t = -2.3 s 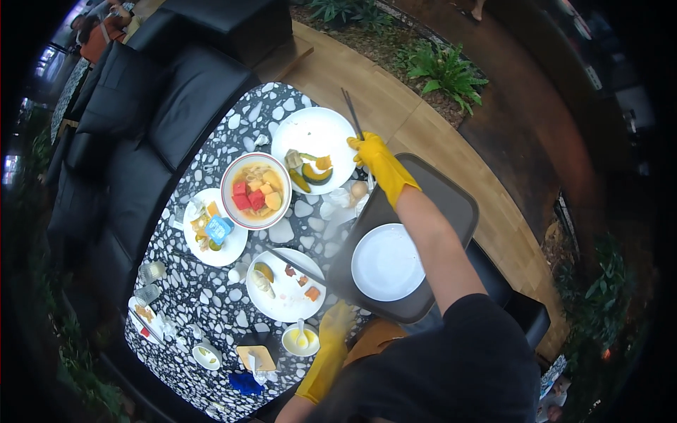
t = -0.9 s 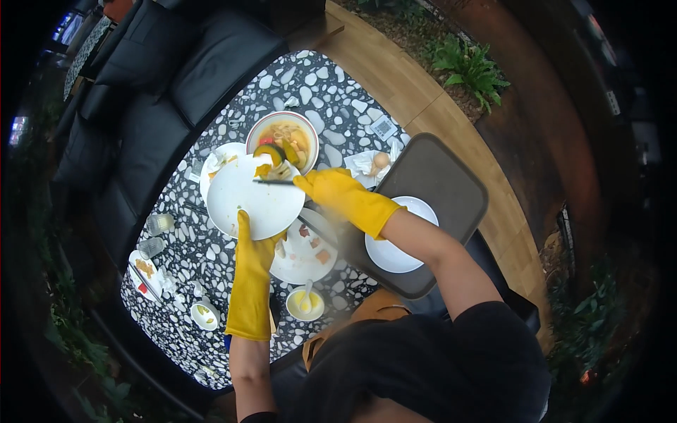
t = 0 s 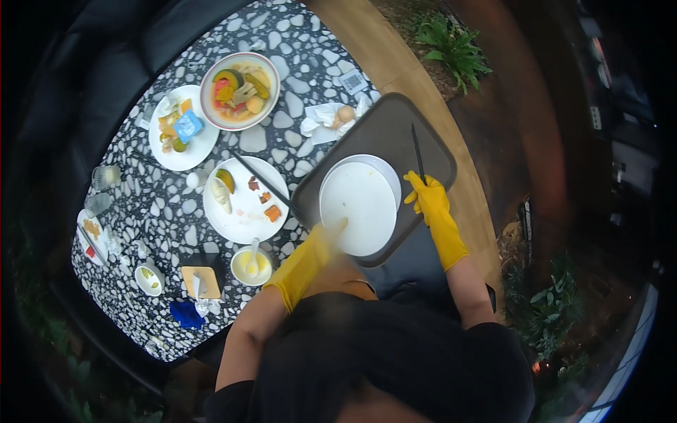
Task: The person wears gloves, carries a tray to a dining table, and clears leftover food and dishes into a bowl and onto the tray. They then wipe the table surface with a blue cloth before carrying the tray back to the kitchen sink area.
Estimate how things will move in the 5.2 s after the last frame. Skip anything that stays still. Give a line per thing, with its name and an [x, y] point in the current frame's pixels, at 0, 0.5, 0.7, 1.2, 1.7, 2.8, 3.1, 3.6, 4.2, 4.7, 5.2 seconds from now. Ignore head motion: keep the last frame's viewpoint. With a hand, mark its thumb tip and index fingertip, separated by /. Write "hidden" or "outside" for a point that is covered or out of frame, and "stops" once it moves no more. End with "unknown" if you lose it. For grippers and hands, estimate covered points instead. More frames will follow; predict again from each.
white dinner plate: [358, 208] [360, 193] [351, 186] stops
white dinner plate: [245, 200] [245, 200] [245, 200] [245, 200] [245, 200] [233, 203] [234, 200] [235, 218] [234, 151] [222, 150] [210, 146]
small bowl with yellow sauce and spoon: [252, 265] [252, 265] [252, 265] [252, 265] [255, 269] [197, 274] stops
bunch of black chopsticks: [419, 159] [454, 182] [454, 194] [451, 188] [447, 181] [232, 194] [280, 238] [255, 257] [263, 123] [221, 123] [251, 110]
pair of black chopsticks: [264, 183] [264, 183] [264, 183] [264, 183] [264, 183] [250, 173] hidden hidden hidden hidden hidden
dark brown serving tray: [376, 178] [374, 180] [376, 181] [361, 179] [354, 186] stops
left hand: [345, 219]/[346, 213] [338, 208]/[330, 213] [321, 221]/[322, 221] [238, 297]/[243, 295] [254, 278]/[256, 276] [229, 246]/[242, 239] [234, 233]/[239, 232] [225, 257]/[228, 245] [218, 183]/[218, 174] [206, 176]/[206, 172] [195, 170]/[195, 168]
right hand: [411, 175]/[414, 179] [442, 190]/[446, 196] [439, 199]/[441, 207] [423, 195]/[428, 193] [434, 198]/[435, 193] [239, 220]/[246, 211] [266, 245]/[271, 250] [287, 277]/[284, 265] [278, 127]/[297, 125] [236, 126]/[253, 118] [263, 117]/[283, 117]

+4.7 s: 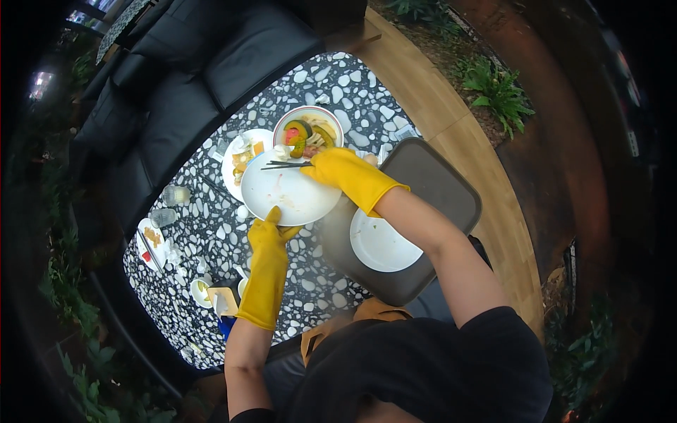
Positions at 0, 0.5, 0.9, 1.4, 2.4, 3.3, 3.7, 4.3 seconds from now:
white dinner plate: [290, 187] [280, 184] [294, 203] [385, 233] stops
bunch of black chopsticks: [291, 165] [316, 156] [324, 159] [439, 168] [282, 268] [162, 323] [171, 288] [242, 335]
pair of black chopsticks: [150, 251] [150, 251] [150, 251] [150, 251] [150, 251] [183, 318] hidden hidden
left hand: [277, 208]/[276, 204] [269, 202]/[267, 199] [279, 224]/[280, 223] [367, 252]/[365, 252] [151, 278]/[159, 280] [168, 314]/[173, 317] [155, 275]/[164, 275] [166, 266]/[171, 262]
right hand: [304, 169]/[318, 163] [326, 164]/[342, 164] [331, 168]/[347, 164] [435, 180]/[436, 191] [274, 275]/[279, 269] [158, 309]/[156, 304] [170, 297]/[176, 287] [233, 343]/[241, 338]

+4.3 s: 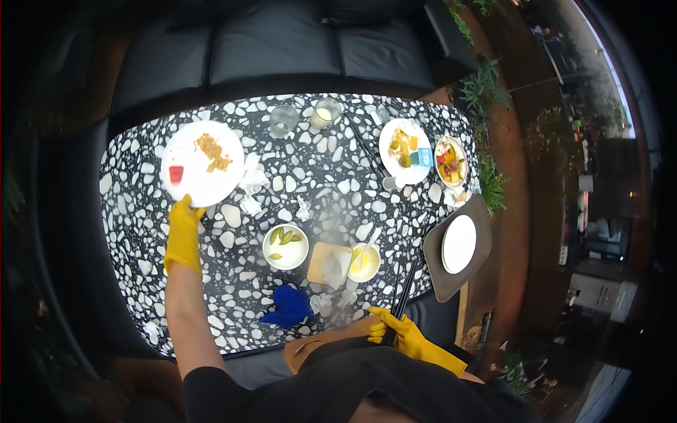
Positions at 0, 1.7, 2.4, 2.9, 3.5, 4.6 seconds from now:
white dinner plate: [203, 163] [458, 169] [478, 172] [477, 172] [476, 168] [460, 241]
bunch of black chopsticks: [402, 299] [463, 173] [460, 174] [465, 175] [477, 184] [494, 215]
left hand: [186, 193]/[189, 191] [444, 182]/[434, 171] [469, 176]/[459, 171] [469, 176]/[458, 171] [467, 172]/[459, 166] [452, 248]/[448, 245]
right hand: [387, 312]/[373, 310] [473, 187]/[467, 186] [468, 197]/[462, 188] [473, 190]/[467, 200] [483, 197]/[478, 208] [490, 222]/[484, 229]

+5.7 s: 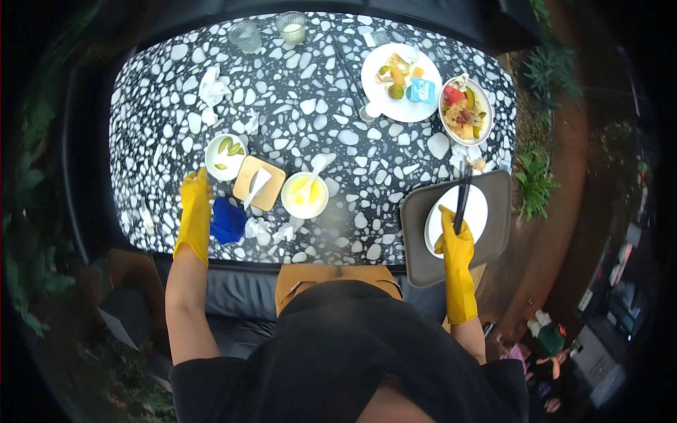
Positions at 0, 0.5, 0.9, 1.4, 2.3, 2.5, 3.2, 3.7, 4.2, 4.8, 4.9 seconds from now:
white dinner plate: [457, 219] [457, 219] [457, 219] [457, 219] [457, 219] [457, 219] [457, 219] [444, 215] [437, 217] stops
small white bowl: [226, 157] [227, 117] [442, 90] [480, 97] [473, 111] [471, 136] [442, 242] [496, 192] [495, 198] stops
bunch of black chopsticks: [462, 201] [421, 184] [452, 119] [486, 115] [489, 132] [518, 150] [498, 218] [485, 230] [516, 248] [482, 147] [485, 151]
left hand: [203, 169]/[199, 171] [222, 128]/[219, 109] [427, 91]/[426, 74] [478, 79]/[463, 76] [471, 102]/[449, 82] [463, 131]/[448, 118] [435, 234]/[437, 221] [490, 184]/[491, 172] [437, 112]/[426, 104] [363, 88]/[357, 91] [363, 90]/[358, 92]
right hand: [445, 215]/[441, 212] [418, 205]/[413, 204] [470, 146]/[470, 148] [484, 157]/[482, 146] [491, 158]/[488, 161] [519, 167]/[506, 175] [491, 226]/[486, 230] [479, 229]/[469, 228] [509, 244]/[502, 240] [473, 154]/[465, 151] [476, 156]/[467, 156]

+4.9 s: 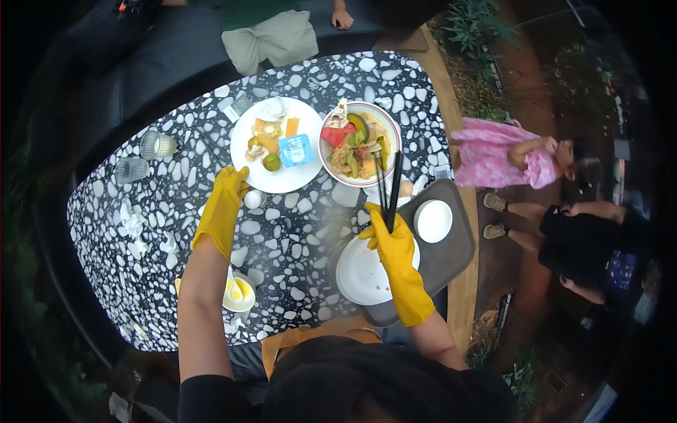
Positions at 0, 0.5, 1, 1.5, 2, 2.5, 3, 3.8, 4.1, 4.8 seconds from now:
white plate with leftovers and yogurt cup: [277, 145] [282, 139] [250, 135] [274, 217] [374, 269] [379, 259] [386, 264] stops
large red-rimmed bowl: [360, 144] [363, 144] [356, 140] [388, 164] [456, 267] [446, 251] [451, 260] stops
bunch of black chopsticks: [388, 195] [407, 181] [393, 161] [430, 190] [472, 291] [455, 277] hidden hidden hidden hidden
crumpled white napkin: [131, 220] [131, 220] [131, 220] [131, 220] [131, 220] [131, 220] [131, 220] [131, 220] [131, 220] [163, 222]
left hand: [247, 168]/[246, 170] [247, 154]/[248, 154] [208, 156]/[211, 153] [214, 231]/[221, 223] [333, 265]/[333, 265] [347, 260]/[342, 256] [326, 308]/[312, 288] [156, 333]/[148, 326] [133, 288]/[118, 277] [168, 229]/[170, 222]
right hand: [374, 211]/[369, 208] [394, 177]/[390, 177] [378, 164]/[376, 168] [415, 190]/[415, 195] [460, 290]/[458, 289] [447, 274]/[446, 277] [395, 299]/[398, 295] [205, 157]/[210, 134] [213, 148]/[220, 136] [418, 321]/[429, 309]

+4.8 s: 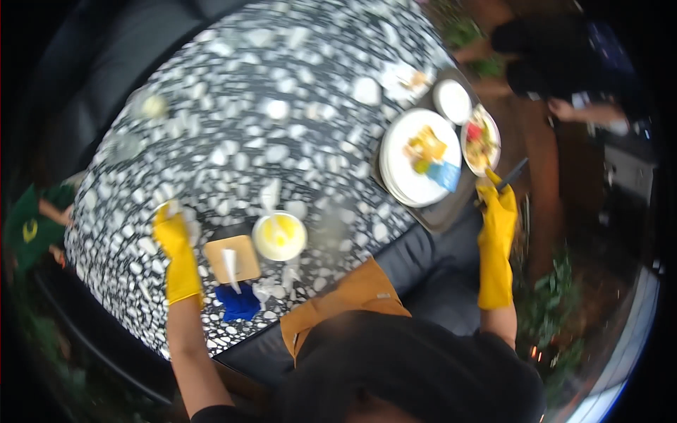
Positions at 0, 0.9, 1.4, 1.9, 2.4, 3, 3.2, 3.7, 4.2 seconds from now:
dark brown serving tray: [436, 151] [436, 151] [436, 151] [436, 151] [434, 139] [441, 143] [438, 144] [432, 139] [429, 139]
crumpled white napkin: [171, 209] [195, 38] [326, 17] [434, 59] [423, 67] [383, 96] [366, 96] [368, 82] [387, 73]
white napkins with eggshell: [407, 81] [407, 81] [407, 81] [407, 81] [418, 72] [402, 91] [379, 95] [383, 80] [403, 73]
left hand: [179, 210]/[179, 203] [204, 44]/[205, 32] [324, 21]/[340, 7] [426, 57]/[437, 52] [408, 87]/[428, 73] [402, 113]/[404, 87] [391, 126]/[381, 87] [365, 77]/[384, 70] [394, 73]/[406, 72]
right hand: [486, 186]/[489, 174] [465, 212]/[464, 211] [473, 210]/[472, 207] [456, 197]/[454, 200] [453, 207]/[449, 212] [457, 207]/[457, 216] [454, 209]/[452, 216] [445, 206]/[443, 212] [444, 201]/[440, 203]

